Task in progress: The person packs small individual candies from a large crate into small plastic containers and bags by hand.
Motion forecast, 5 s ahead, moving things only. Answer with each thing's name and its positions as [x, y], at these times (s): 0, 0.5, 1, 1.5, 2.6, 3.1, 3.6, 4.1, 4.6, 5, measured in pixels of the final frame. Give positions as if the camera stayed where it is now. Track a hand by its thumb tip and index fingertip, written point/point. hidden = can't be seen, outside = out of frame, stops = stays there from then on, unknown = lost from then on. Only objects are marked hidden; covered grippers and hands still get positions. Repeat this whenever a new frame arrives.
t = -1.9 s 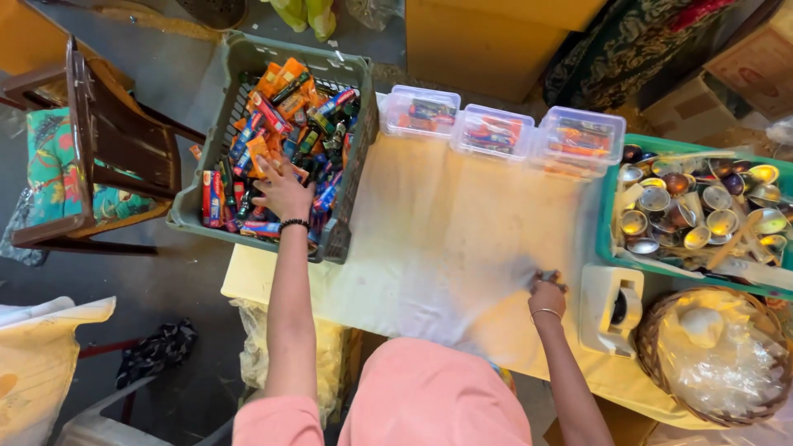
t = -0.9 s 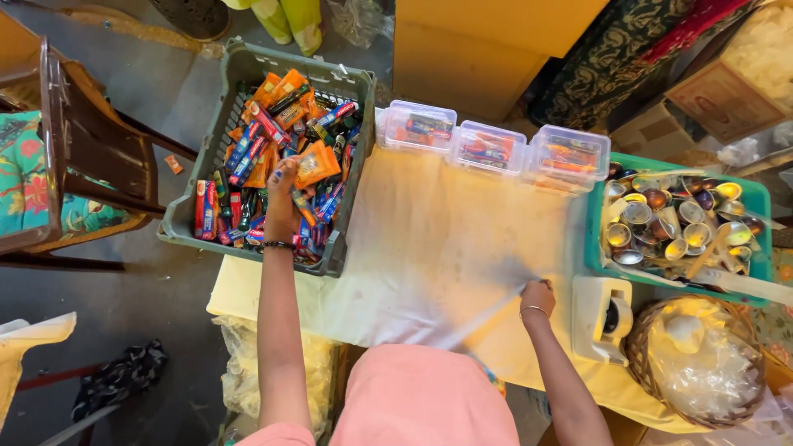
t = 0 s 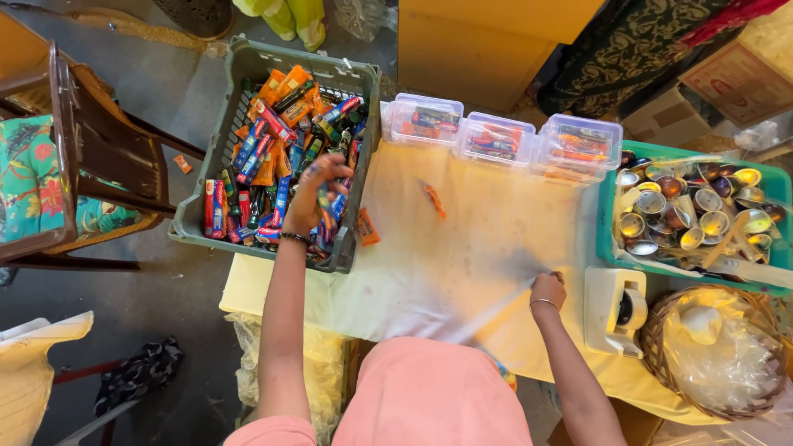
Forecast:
orange sachet: [367, 227] [367, 227] [367, 227] [366, 225] [313, 136] [312, 138] [312, 138] [312, 138] hidden hidden
red and blue mini toothpaste pack: [281, 198] [285, 177] [383, 180] stops
small dark green bottle: hidden hidden hidden hidden hidden hidden [334, 179] [374, 191] [399, 195] [399, 195]
left hand: [333, 166]/[345, 166] [238, 163]/[269, 146] [276, 169]/[333, 154] [384, 255]/[379, 231] [318, 163]/[300, 150] [333, 174]/[316, 168] [312, 151]/[349, 153] [309, 155]/[355, 147] [315, 161]/[307, 136] [323, 154]/[310, 138]

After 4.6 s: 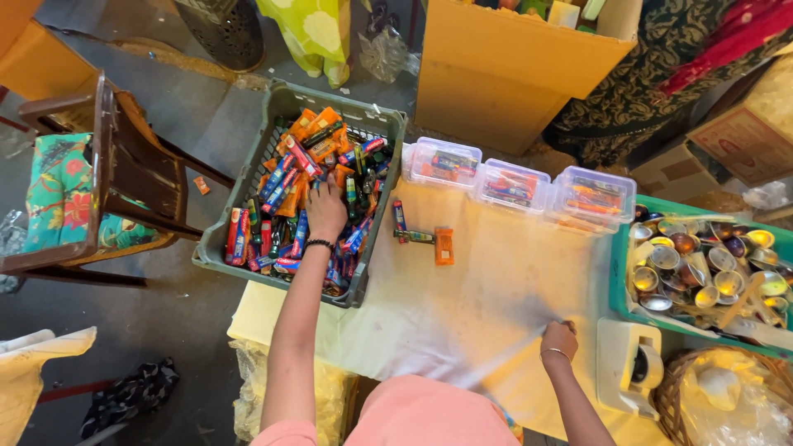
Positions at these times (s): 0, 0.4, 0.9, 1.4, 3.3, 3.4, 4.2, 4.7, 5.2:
orange sachet: [444, 245] [444, 245] [444, 245] [444, 245] [444, 245] [444, 245] [451, 248] [485, 286] [481, 289]
small brownish wiping cloth: [566, 326] [567, 326] [569, 326] [563, 324] [457, 258] [458, 255] [502, 360] [479, 299] [504, 284]
left hand: [336, 198]/[331, 174] [343, 191]/[333, 176] [312, 156]/[289, 137] [366, 187]/[352, 170] unknown
right hand: [552, 333]/[551, 335] [553, 331]/[551, 334] [554, 331]/[552, 334] [550, 331]/[548, 334] [453, 275]/[444, 251] [450, 279]/[445, 261] [493, 356]/[501, 349] [483, 303]/[481, 296] [505, 290]/[506, 280]

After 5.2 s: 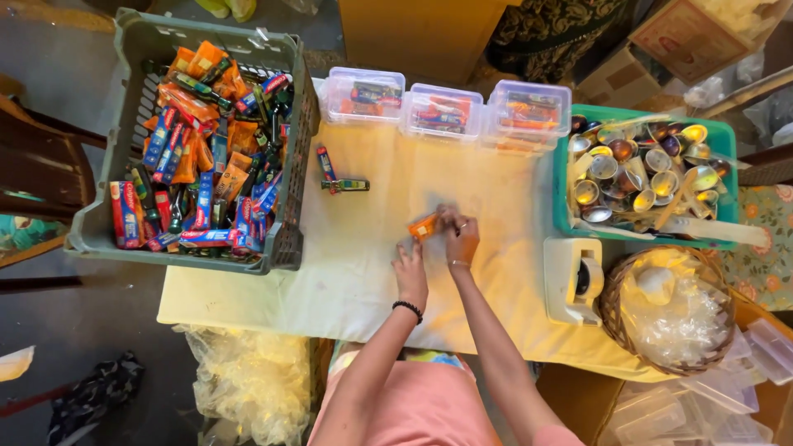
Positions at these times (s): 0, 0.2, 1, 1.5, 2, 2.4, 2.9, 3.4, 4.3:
orange sachet: [425, 227] [431, 224] [428, 219] [430, 219] [430, 221] [435, 210] [430, 218] [450, 219] [444, 224]
small brownish wiping cloth: [447, 218] [428, 231] [430, 223] [430, 224] [428, 227] [428, 222] [448, 213] [490, 211] [465, 218]
left hand: [413, 271]/[416, 241] [415, 269]/[414, 243] [419, 269]/[418, 239] [419, 271]/[418, 241] [415, 265]/[413, 227] [411, 255]/[411, 228] [413, 258]/[414, 227] [435, 220]/[437, 214] [441, 260]/[446, 230]
right hand: [449, 224]/[449, 214] [435, 235]/[429, 221] [428, 231]/[432, 212] [431, 230]/[435, 211] [435, 228]/[433, 215] [440, 225]/[435, 216] [453, 218]/[458, 206] [487, 218]/[502, 203] [460, 241]/[458, 211]

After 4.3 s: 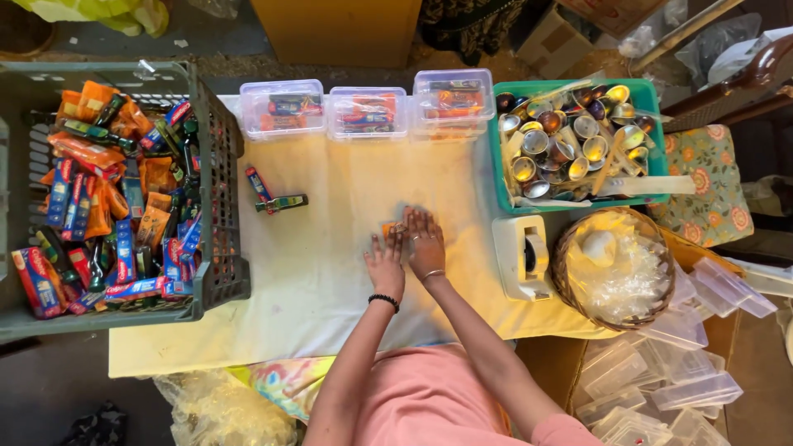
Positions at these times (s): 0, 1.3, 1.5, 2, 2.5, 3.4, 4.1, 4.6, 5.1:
orange sachet: [393, 230] [408, 219] [407, 215] [394, 227] [394, 229] [389, 280] hidden hidden [395, 279]
small brownish wiping cloth: [413, 221] [396, 218] [401, 214] [403, 220] [402, 226] [407, 265] [388, 258] [396, 263] [402, 267]
left hand: [399, 265]/[398, 234] [394, 255]/[395, 243] [396, 250]/[400, 232] [394, 255]/[399, 231] [397, 256]/[398, 235] [376, 267]/[376, 258] [374, 273]/[410, 258] [380, 261]/[398, 245] [395, 274]/[392, 260]
right hand: [412, 245]/[403, 215] [399, 238]/[387, 227] [401, 234]/[392, 222] [404, 219]/[397, 214] [403, 231]/[396, 220] [408, 262]/[404, 262] [378, 266]/[380, 254] [386, 246]/[382, 227] [406, 247]/[401, 261]

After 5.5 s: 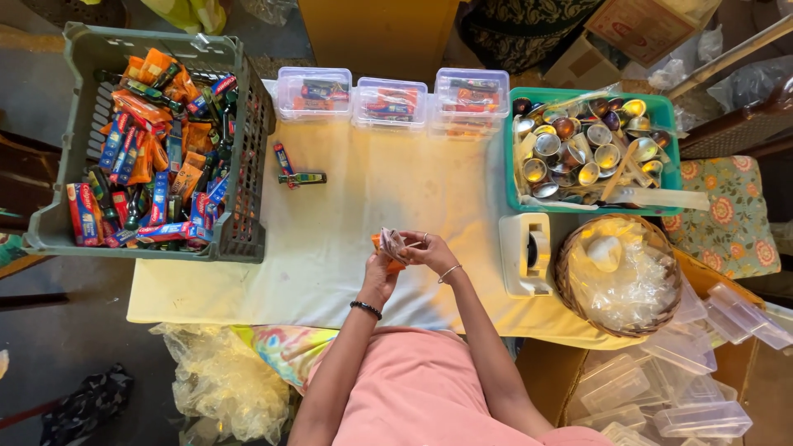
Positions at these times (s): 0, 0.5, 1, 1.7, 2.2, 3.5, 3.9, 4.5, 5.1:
orange sachet: [387, 251] [383, 255] [386, 263] [399, 254] [406, 264] [399, 254] [402, 240] [414, 251] [416, 254]
small brownish wiping cloth: [394, 244] [406, 237] [422, 233] [404, 254] [410, 252] [400, 251] [403, 246] [426, 239] [440, 237]
left hand: [389, 242]/[392, 238] [383, 244]/[384, 240] [381, 241]/[391, 244] [374, 242]/[402, 236] [374, 244]/[413, 241] [391, 237]/[414, 228] [394, 226]/[415, 217] [410, 237]/[405, 219] [424, 263]/[419, 239]
right hand: [401, 250]/[399, 233] [406, 249]/[404, 237] [421, 231]/[425, 231] [409, 253]/[397, 236] [421, 262]/[410, 245] [404, 256]/[401, 246] [406, 248]/[399, 239] [436, 230]/[429, 223] [445, 229]/[438, 224]

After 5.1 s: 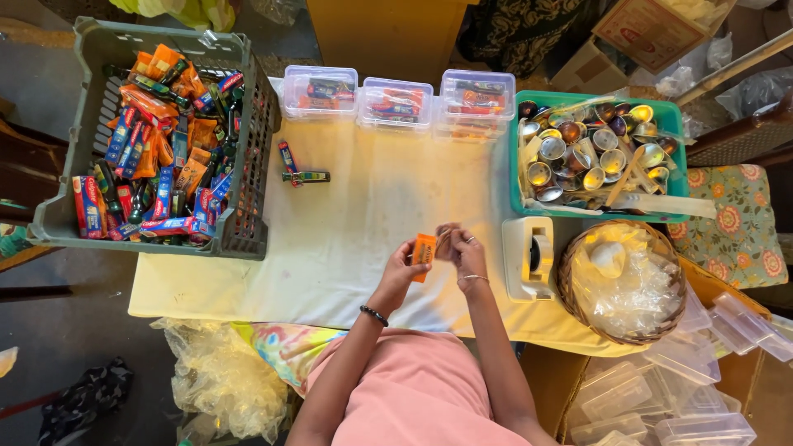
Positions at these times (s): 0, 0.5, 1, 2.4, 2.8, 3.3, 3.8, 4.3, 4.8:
orange sachet: [423, 256] [419, 249] [421, 246] [415, 252] [420, 256] [425, 261] [406, 268] [416, 283] hidden
small brownish wiping cloth: [447, 240] [420, 276] [421, 274] [445, 276] [439, 239] [442, 232] [420, 263] hidden hidden
left hand: [430, 266]/[426, 242] [395, 237]/[418, 232] [396, 235]/[426, 233] [392, 236]/[418, 233] [410, 241]/[437, 238] [419, 248]/[429, 246] [402, 241]/[430, 234] [417, 251]/[442, 252] [422, 243]/[448, 249]
right hand: [452, 233]/[445, 227] [435, 285]/[417, 274] [439, 282]/[420, 272] [449, 276]/[445, 264] [419, 241]/[412, 232] [447, 212]/[445, 211] [414, 287]/[417, 280] [400, 231]/[403, 249] [396, 255]/[399, 260]

